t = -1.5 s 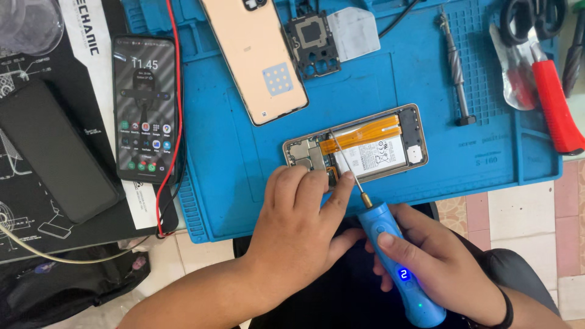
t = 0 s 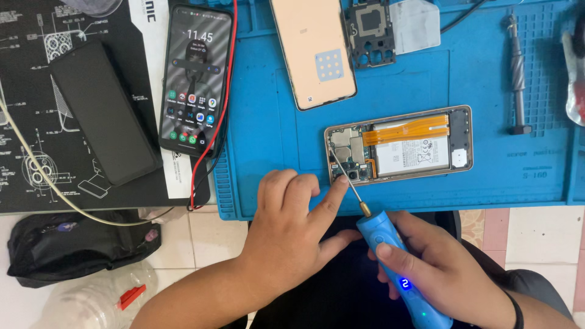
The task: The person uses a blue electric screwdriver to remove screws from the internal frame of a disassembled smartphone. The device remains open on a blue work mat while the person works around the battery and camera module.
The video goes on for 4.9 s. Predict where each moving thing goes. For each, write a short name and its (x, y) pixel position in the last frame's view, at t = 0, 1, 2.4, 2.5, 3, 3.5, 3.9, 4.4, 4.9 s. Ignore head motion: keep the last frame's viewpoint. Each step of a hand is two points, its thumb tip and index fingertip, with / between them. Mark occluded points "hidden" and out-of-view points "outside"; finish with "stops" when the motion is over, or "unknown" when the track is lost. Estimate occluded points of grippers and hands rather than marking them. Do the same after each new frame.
blue electric screwdriver: (395, 260) (402, 282) (421, 292) (415, 294) (444, 281) (447, 281) (562, 249) outside outside
left hand: (351, 241)/(344, 183) (346, 257)/(345, 207) (333, 287)/(333, 274) (331, 290)/(328, 284) (206, 261)/(210, 257) (156, 204)/(137, 195) (210, 235)/(200, 230) (349, 243)/(331, 170) (350, 195)/(318, 120)
right hand: (383, 249)/(367, 227) (391, 284)/(385, 264) (409, 315)/(393, 284) (398, 313)/(385, 289) (424, 292)/(414, 279) (437, 290)/(423, 273) (548, 274)/(516, 218) (580, 204)/(558, 150) outside/(563, 157)

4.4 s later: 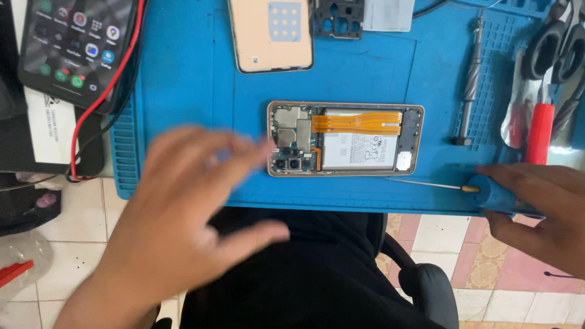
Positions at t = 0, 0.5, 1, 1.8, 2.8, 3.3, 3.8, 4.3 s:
blue electric screwdriver: (498, 196) (495, 202) (505, 203) (488, 200) (453, 193) (448, 194) (459, 196) (455, 196)
left hand: (278, 241)/(269, 155) (288, 185)/(261, 89) (287, 183)/(263, 89) (289, 184)/(269, 94) (291, 184)/(275, 103) stops
right hand: (488, 215)/(482, 165) (490, 223)/(483, 171) (507, 223)/(492, 178) (482, 223)/(471, 174) (450, 217)/(445, 169) (449, 216)/(440, 169) (460, 221)/(451, 173) (455, 219)/(449, 172)

